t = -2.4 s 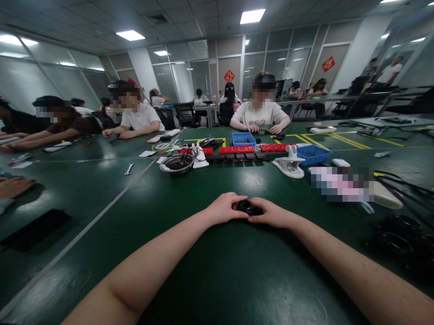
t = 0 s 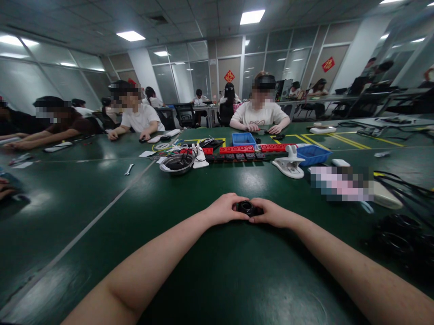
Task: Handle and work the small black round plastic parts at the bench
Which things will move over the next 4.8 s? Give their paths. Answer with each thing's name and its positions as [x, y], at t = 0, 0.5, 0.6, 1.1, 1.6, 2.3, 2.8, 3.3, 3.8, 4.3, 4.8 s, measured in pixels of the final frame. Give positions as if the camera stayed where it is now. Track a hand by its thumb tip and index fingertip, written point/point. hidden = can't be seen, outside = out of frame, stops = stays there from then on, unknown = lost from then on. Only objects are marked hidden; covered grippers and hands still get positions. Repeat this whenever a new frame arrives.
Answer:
black round plastic base part: [245, 210] [246, 209] [246, 208] [245, 210] [246, 211] [246, 211] [246, 209] [244, 210] [242, 210] [242, 210] [233, 200]
black round plastic ring: [246, 208] [247, 206] [246, 205] [247, 207] [247, 208] [248, 208] [247, 205] [246, 207] [247, 205] [254, 196] [259, 194]
left hand: [249, 219]/[251, 201] [252, 218]/[250, 203] [252, 216]/[248, 202] [250, 219]/[251, 202] [250, 220]/[252, 201] [252, 220]/[252, 202] [253, 216]/[247, 205] [250, 219]/[250, 204] [250, 222]/[251, 199] [251, 222]/[244, 210] [239, 206]/[236, 195]
right hand: [250, 221]/[247, 214] [246, 220]/[246, 208] [245, 218]/[248, 208] [249, 221]/[244, 211] [250, 221]/[246, 212] [249, 222]/[244, 211] [242, 219]/[250, 210] [243, 223]/[247, 209] [246, 210]/[246, 202] [249, 202]/[250, 188] [253, 198]/[259, 188]

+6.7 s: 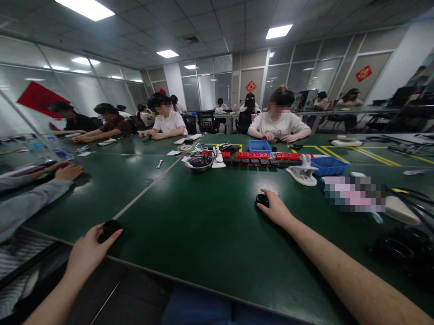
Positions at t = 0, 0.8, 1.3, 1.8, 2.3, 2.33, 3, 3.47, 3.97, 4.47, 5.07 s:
black round plastic ring: [262, 200] [262, 200] [258, 204] [252, 205] [196, 204] [191, 204] [128, 216] [85, 226] [94, 225] [99, 225] [106, 229]
right hand: [259, 203]/[260, 190] [259, 204]/[259, 191] [257, 210]/[253, 193] [265, 194]/[263, 186] [260, 198]/[259, 189] [260, 199]/[259, 190] [259, 201]/[257, 195] [259, 202]/[257, 197] stops

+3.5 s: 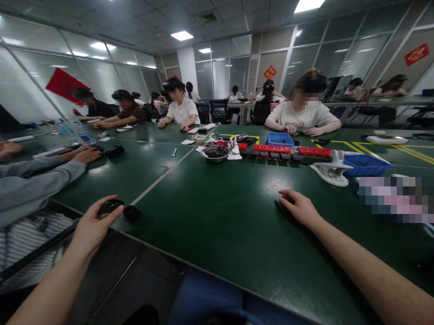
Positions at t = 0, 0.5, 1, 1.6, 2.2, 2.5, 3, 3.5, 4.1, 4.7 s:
black round plastic ring: [111, 208] [118, 207] [122, 207] [128, 211] [129, 212] [132, 209] stops
black round plastic assembly: hidden hidden hidden hidden hidden hidden hidden outside outside [322, 211]
left hand: [124, 206]/[117, 195] [128, 207]/[118, 198] [133, 208]/[118, 197] [139, 210]/[129, 202] [139, 212]/[121, 198] [177, 215]/[166, 193] [261, 218]/[261, 197] unknown
right hand: [282, 199]/[279, 193] [281, 199]/[278, 193] [281, 200]/[278, 194] [280, 200]/[277, 195] [281, 200]/[277, 195] [281, 200]/[277, 195] [345, 178]/[335, 163] outside [421, 233]/outside [318, 211]/[324, 209]

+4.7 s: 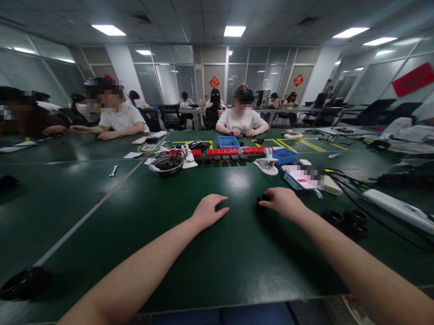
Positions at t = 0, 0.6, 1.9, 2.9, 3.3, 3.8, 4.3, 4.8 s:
black round plastic assembly: [264, 200] [225, 203] [227, 204] [230, 205] stops
right hand: [261, 202]/[265, 199] [233, 205]/[228, 194] [226, 213]/[230, 204] [233, 216]/[230, 208] [228, 214]/[235, 207] [235, 216]/[227, 205] [233, 215]/[228, 207] [232, 218]/[235, 209]

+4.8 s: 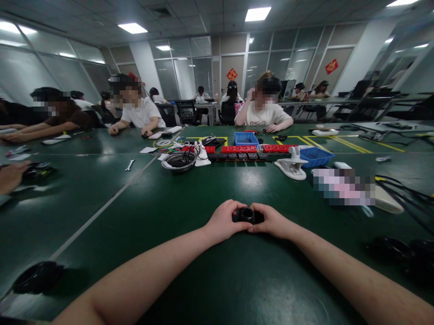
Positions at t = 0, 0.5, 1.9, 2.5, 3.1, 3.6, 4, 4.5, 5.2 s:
right hand: [249, 231]/[253, 220] [246, 233]/[242, 208] [244, 227]/[248, 216] [252, 231]/[244, 218] [245, 227]/[253, 219] [253, 229]/[245, 217] [252, 229]/[245, 219] [252, 230]/[250, 221] [247, 234]/[241, 210]

